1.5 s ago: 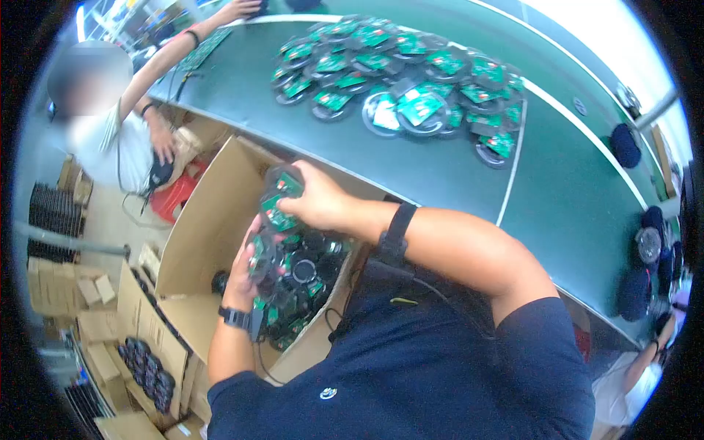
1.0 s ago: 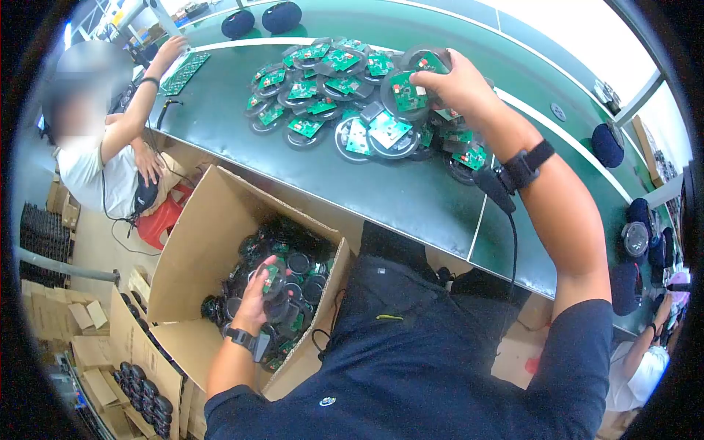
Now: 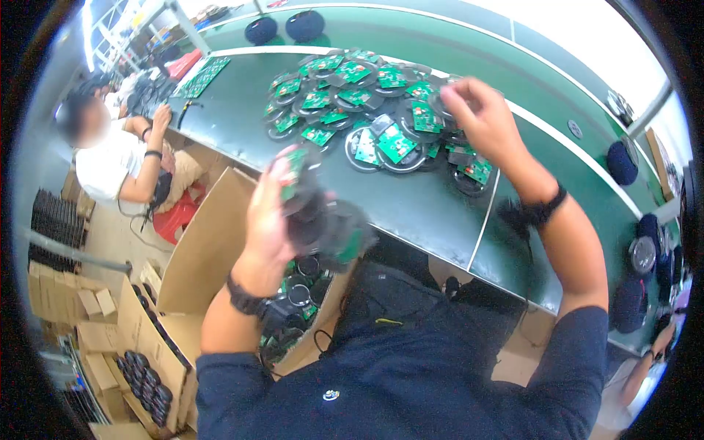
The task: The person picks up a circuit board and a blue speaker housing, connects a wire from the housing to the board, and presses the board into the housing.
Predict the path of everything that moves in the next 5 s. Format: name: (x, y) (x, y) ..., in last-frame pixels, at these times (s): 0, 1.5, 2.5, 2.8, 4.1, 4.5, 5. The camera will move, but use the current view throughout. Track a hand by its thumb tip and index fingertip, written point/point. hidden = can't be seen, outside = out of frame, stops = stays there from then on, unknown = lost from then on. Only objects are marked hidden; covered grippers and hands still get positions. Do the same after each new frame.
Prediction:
handful of circuit board discs: (319, 214) (484, 185) (473, 213) (469, 223) (478, 222) (389, 172) (281, 152)
green circuit board on black disc: hidden hidden (458, 204) (451, 219) (251, 143) stops
left hand: (280, 165)/(301, 153) (459, 107)/(444, 99) (385, 127)/(380, 111) (455, 224)/(442, 187) (360, 193)/(359, 183) (370, 178)/(363, 162) (262, 159)/(261, 163)
right hand: (442, 99)/(443, 98) (503, 189)/(485, 162) (492, 204)/(473, 172) (483, 234)/(467, 185) (484, 219)/(467, 188) (491, 213)/(469, 183) (482, 221)/(463, 192)

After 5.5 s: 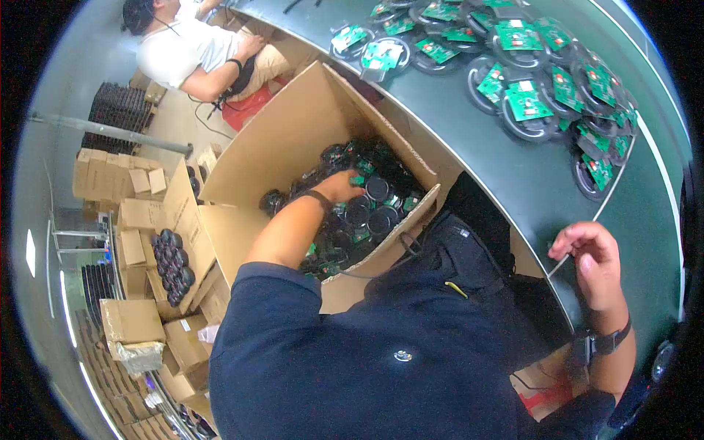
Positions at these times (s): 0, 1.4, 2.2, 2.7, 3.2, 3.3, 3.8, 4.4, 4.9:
handful of circuit board discs: hidden hidden hidden (345, 176) (368, 127) (447, 126) (520, 99) (566, 182) (593, 142)
left hand: (363, 194)/(355, 176) (382, 181)/(371, 156) (373, 178)/(368, 159) (341, 160)/(342, 153) (341, 108)/(366, 86) (431, 112)/(428, 67) (524, 101)/(502, 60) (552, 130)/(573, 138) (578, 77)/(585, 49)
right hand: (584, 258)/(568, 226) (541, 253)/(538, 238) (545, 258)/(542, 242) (554, 252)/(548, 238) (520, 246)/(510, 203) (522, 234)/(511, 186) (612, 191)/(620, 166) (593, 205)/(594, 181) (614, 165)/(623, 145)

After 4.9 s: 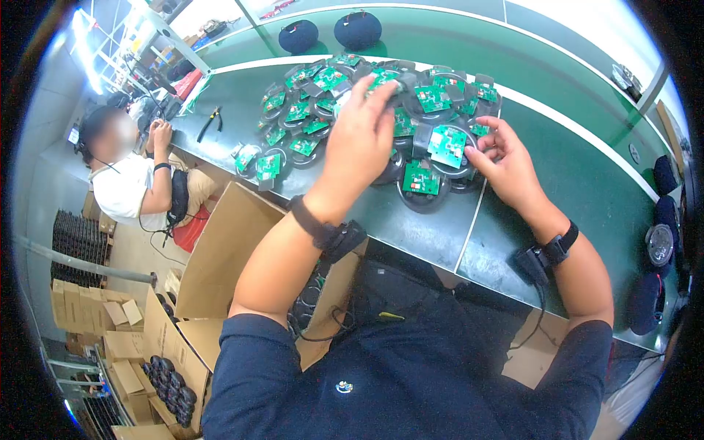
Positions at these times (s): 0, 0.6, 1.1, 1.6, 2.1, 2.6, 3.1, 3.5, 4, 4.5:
handful of circuit board discs: (447, 146) (447, 158) (456, 162) stops
left hand: (391, 113)/(389, 85) (238, 226)/(243, 226) (318, 278)/(309, 252) (335, 266)/(320, 254) (339, 263)/(322, 246) (339, 262)/(332, 247) (341, 260)/(340, 242) (350, 263)/(349, 247) (348, 274)/(345, 260) (344, 288)/(344, 269)
right hand: (469, 152)/(475, 128) (461, 173)/(458, 136) (527, 113)/(516, 108) (542, 116)/(530, 108) (550, 125)/(539, 112) (514, 125)/(504, 126) (511, 124)/(499, 131) stops

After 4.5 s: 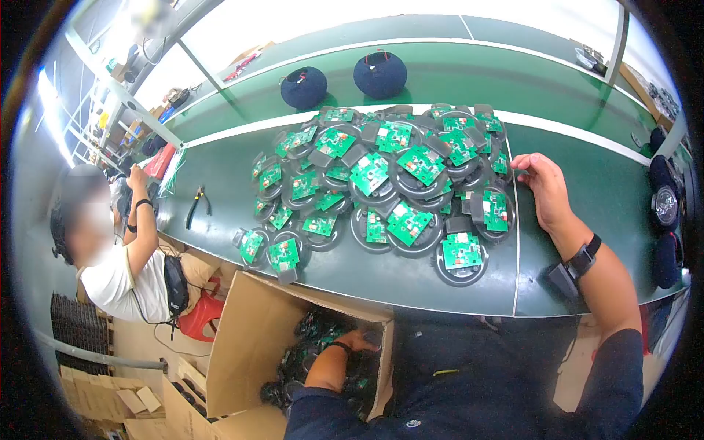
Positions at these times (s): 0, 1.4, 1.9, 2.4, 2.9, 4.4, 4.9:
green circuit board on black disc: hidden hidden hidden hidden (476, 208) hidden (456, 208)
handful of circuit board discs: (372, 339) (388, 268) (352, 235) (365, 254) (357, 248) (445, 242) (500, 136)
left hand: (376, 348)/(370, 328) (381, 303)/(362, 241) (348, 238)/(335, 208) (367, 256)/(340, 234) (366, 259)/(345, 238) (397, 237)/(400, 204) (391, 144)/(401, 117)
right hand: (532, 158)/(522, 168) (424, 269)/(408, 223) (478, 204)/(462, 168) (455, 221)/(447, 196) (486, 222)/(475, 190) (495, 251)/(473, 183) (522, 155)/(526, 138)

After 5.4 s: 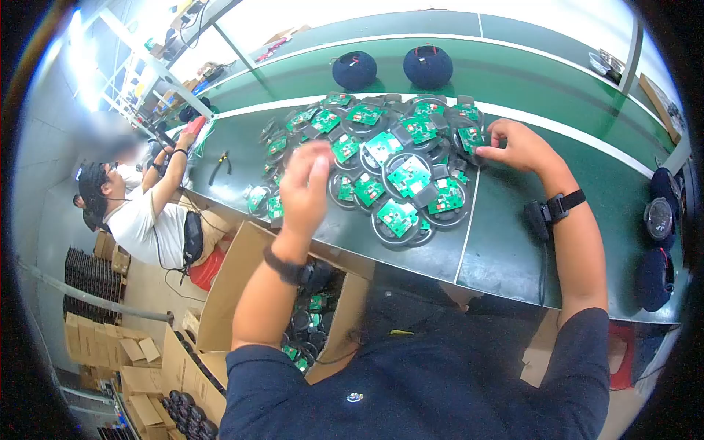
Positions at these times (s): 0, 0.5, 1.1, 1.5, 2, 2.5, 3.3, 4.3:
blue fabric speaker housing: (428, 67) (428, 67) (432, 56) (488, 56) (550, 223) (547, 230) (547, 232) (571, 230)
green circuit board on black disc: (408, 176) (408, 176) (408, 176) (408, 176) (408, 176) (400, 168) (497, 216) (540, 229)
left hand: (323, 160)/(331, 157) (466, 307)/(479, 293) (472, 281)/(494, 265) (472, 301)/(494, 274) (429, 205)/(412, 170) (404, 167)/(381, 139) (495, 218)/(478, 179) (542, 235)/(549, 191)
right hand: (479, 152)/(504, 150) (486, 138)/(502, 135) (441, 80)/(436, 53) (499, 84)/(501, 55) (531, 248)/(552, 218) (554, 246)/(580, 213) (569, 228)/(576, 212) (574, 244)/(572, 235)

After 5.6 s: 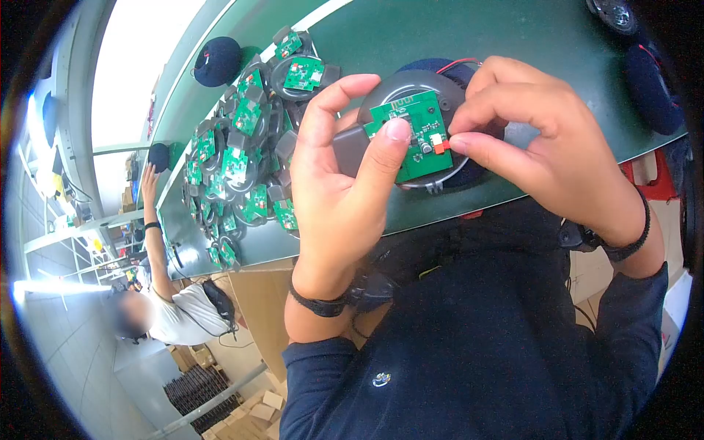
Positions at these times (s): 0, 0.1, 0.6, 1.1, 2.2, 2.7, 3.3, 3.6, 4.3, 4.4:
green circuit board on black disc: (409, 132) (408, 132) (414, 129) (363, 136) (372, 112) (375, 114) (381, 116) (385, 111) stops
left hand: (407, 122)/(371, 78) (407, 124)/(370, 80) (410, 125)/(366, 83) (370, 147)/(308, 97) (375, 122)/(322, 76) (381, 128)/(325, 77) (396, 128)/(333, 79) (396, 123)/(343, 80) (371, 108)/(346, 73) (370, 114)/(344, 76)
right hand: (470, 149)/(470, 136) (470, 144)/(471, 129) (474, 135)/(475, 128) (460, 16)/(431, 20) (445, 124)/(443, 110) (436, 133)/(446, 118) (434, 120)/(444, 117) (434, 120)/(442, 116) (448, 117)/(445, 113) (442, 124)/(441, 115)

